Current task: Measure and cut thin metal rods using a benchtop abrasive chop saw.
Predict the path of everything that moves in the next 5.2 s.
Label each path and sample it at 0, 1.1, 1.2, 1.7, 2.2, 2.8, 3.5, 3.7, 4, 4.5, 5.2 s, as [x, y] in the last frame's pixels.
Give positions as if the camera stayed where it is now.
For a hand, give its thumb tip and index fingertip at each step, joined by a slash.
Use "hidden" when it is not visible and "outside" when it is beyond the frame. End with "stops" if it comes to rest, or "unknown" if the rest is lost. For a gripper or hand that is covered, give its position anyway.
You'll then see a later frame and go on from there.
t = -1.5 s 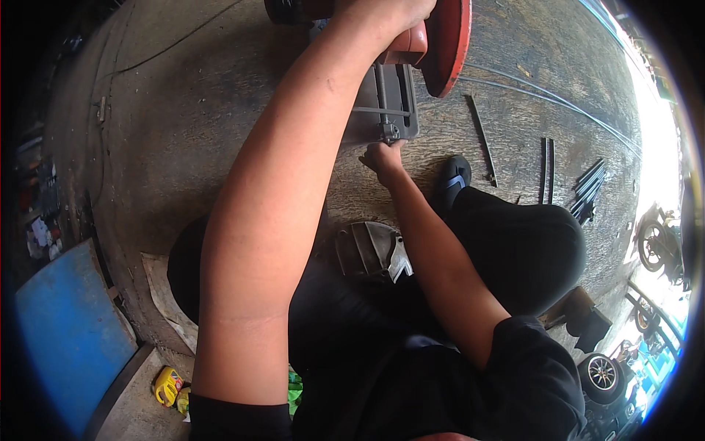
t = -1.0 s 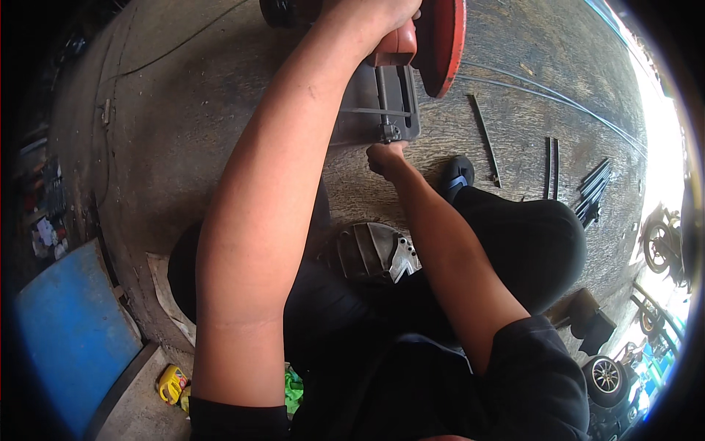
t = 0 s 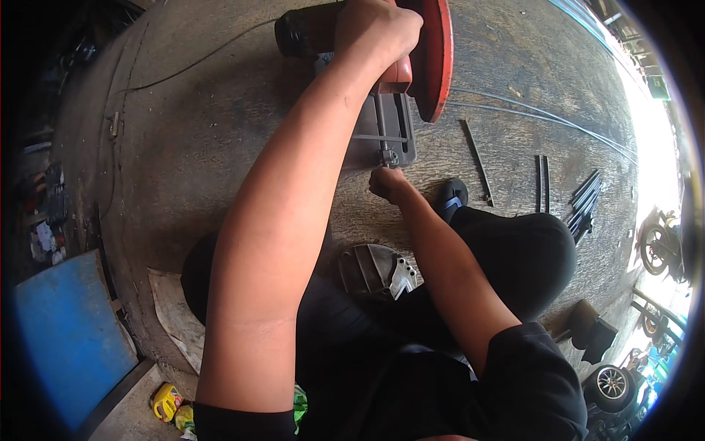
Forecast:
red abrasive chop saw: [391, 72] [378, 65] [381, 69] [372, 70] [370, 72] [369, 74] stops
left hand: [411, 25]/[399, 34] [404, 76]/[367, 55] [402, 87]/[368, 63] [398, 112]/[363, 70] [400, 117]/[365, 81] [396, 124]/[366, 87] [398, 128]/[365, 90] unknown
right hand: [369, 170]/[371, 169] [417, 42]/[444, 13] [417, 49]/[444, 20] [417, 73]/[442, 43] [418, 81]/[438, 52] [419, 87]/[437, 59] [417, 90]/[437, 63] [416, 90]/[437, 64] [414, 90]/[435, 66] [415, 93]/[436, 68] [415, 96]/[435, 69]

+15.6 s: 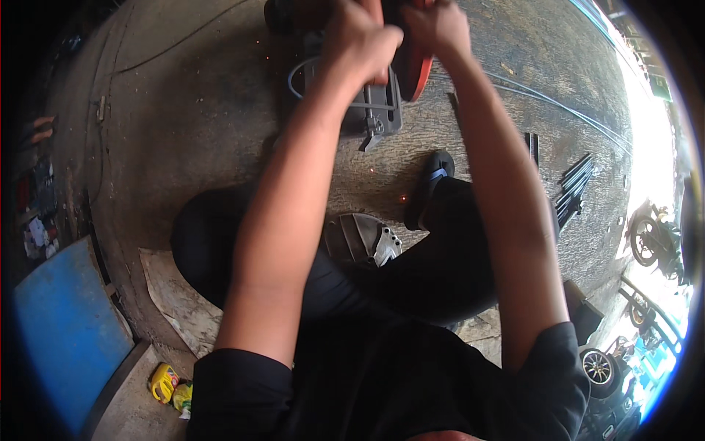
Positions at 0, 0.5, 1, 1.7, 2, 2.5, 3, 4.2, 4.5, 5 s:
red abrasive chop saw: [369, 55] [374, 65] [390, 51] [394, 59] [391, 59] [391, 61] [388, 61] [366, 59] [374, 60] [375, 59]
long thin metal rod: [507, 80] [507, 80] [456, 65] [432, 61] [428, 59] [433, 61] [442, 63] [465, 70] stops
left hand: [385, 33]/[358, 13] [391, 8]/[367, 5] [364, 40]/[352, 22] [355, 88]/[335, 45] [353, 94]/[332, 53] [355, 102]/[334, 65] [350, 107]/[330, 68] [348, 112]/[327, 76] [343, 111]/[321, 79] [342, 111]/[323, 75]
right hand: [408, 6]/[425, 7] [465, 15]/[461, 15] [318, 129]/[315, 129] [275, 153]/[272, 154] [278, 167]/[277, 170] [279, 172]/[278, 175] [275, 173]/[275, 175] [324, 130]/[307, 119] [357, 124]/[330, 104] [358, 124]/[327, 103]

